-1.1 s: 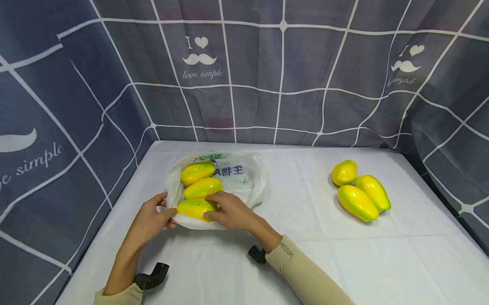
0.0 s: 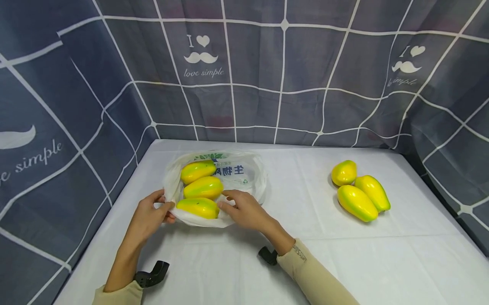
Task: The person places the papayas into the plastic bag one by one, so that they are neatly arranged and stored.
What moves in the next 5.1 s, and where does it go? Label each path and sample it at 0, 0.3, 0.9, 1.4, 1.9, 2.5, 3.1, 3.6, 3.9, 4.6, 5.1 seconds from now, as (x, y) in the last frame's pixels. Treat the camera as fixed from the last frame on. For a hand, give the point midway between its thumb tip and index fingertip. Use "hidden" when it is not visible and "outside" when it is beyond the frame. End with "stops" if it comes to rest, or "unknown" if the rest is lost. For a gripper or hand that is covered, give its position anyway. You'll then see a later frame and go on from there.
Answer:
yellow-green papaya: (358, 203) (358, 203) (358, 203) (358, 203) (358, 203) (356, 201) (357, 201) (357, 202) (355, 202) (333, 189) (279, 175)
right hand: (215, 202) (210, 195) (210, 198) (233, 198) (297, 201) (354, 204) (365, 207) (367, 208) (365, 208) (344, 195) (290, 181)

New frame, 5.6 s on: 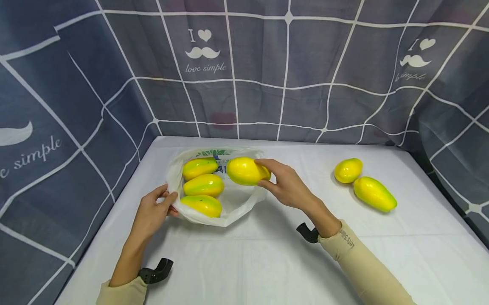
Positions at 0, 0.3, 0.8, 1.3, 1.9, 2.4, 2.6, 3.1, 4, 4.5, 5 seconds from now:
yellow-green papaya: (248, 171) (237, 169) (234, 165) (237, 167) stops
right hand: (255, 174) (242, 170) (238, 164) (241, 165) (240, 164) (242, 162) (242, 162) (246, 157) (253, 164) (270, 167) (304, 174)

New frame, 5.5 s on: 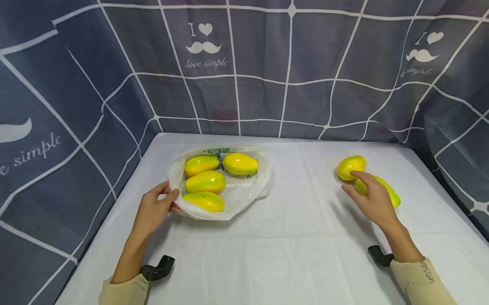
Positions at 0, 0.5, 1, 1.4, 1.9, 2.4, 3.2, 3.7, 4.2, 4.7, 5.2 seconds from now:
yellow-green papaya: (379, 191) (374, 189) (377, 190) (376, 190) (377, 189) (376, 189) (377, 190) (370, 186) (340, 176) (308, 170) (264, 164)
right hand: (348, 180) (379, 186) (387, 189) (385, 190) (384, 190) (385, 189) (385, 191) (377, 187) (347, 177) (314, 173) (268, 167)

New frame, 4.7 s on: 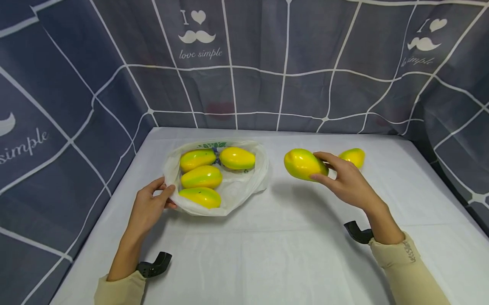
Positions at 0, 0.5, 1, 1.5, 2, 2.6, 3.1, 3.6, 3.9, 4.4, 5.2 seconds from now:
yellow-green papaya: (306, 165) (261, 160) (229, 162) (235, 169) (235, 170) (236, 172) stops
right hand: (312, 168) (265, 163) (232, 163) (238, 168) (239, 169) (239, 170) (239, 168) (242, 164) (235, 175) (234, 179) (240, 181)

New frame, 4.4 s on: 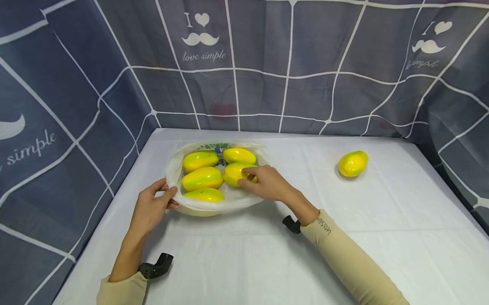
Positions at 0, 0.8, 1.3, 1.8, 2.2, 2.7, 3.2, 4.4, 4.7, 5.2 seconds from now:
yellow-green papaya: (353, 164) (353, 164) (353, 164) (351, 165) (351, 165) (350, 166) (351, 167) (352, 168) (351, 168) (320, 164)
right hand: (237, 181) (242, 182) (289, 165) (343, 157) (350, 163) (353, 164) (355, 166) (357, 166) (355, 166) (322, 163)

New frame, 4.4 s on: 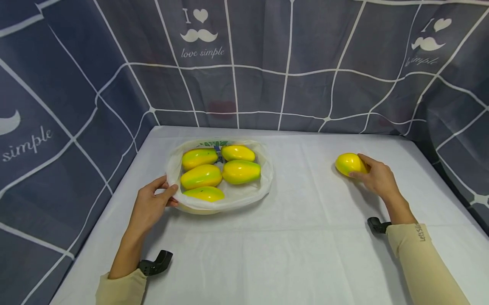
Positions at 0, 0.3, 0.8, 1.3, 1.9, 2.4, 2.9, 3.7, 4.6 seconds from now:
yellow-green papaya: (351, 165) (350, 165) (319, 162) (271, 163) (231, 185) (238, 190) stops
right hand: (356, 163) (354, 163) (321, 161) (271, 164) (232, 184) (237, 191) (239, 192) (243, 178) (242, 192)

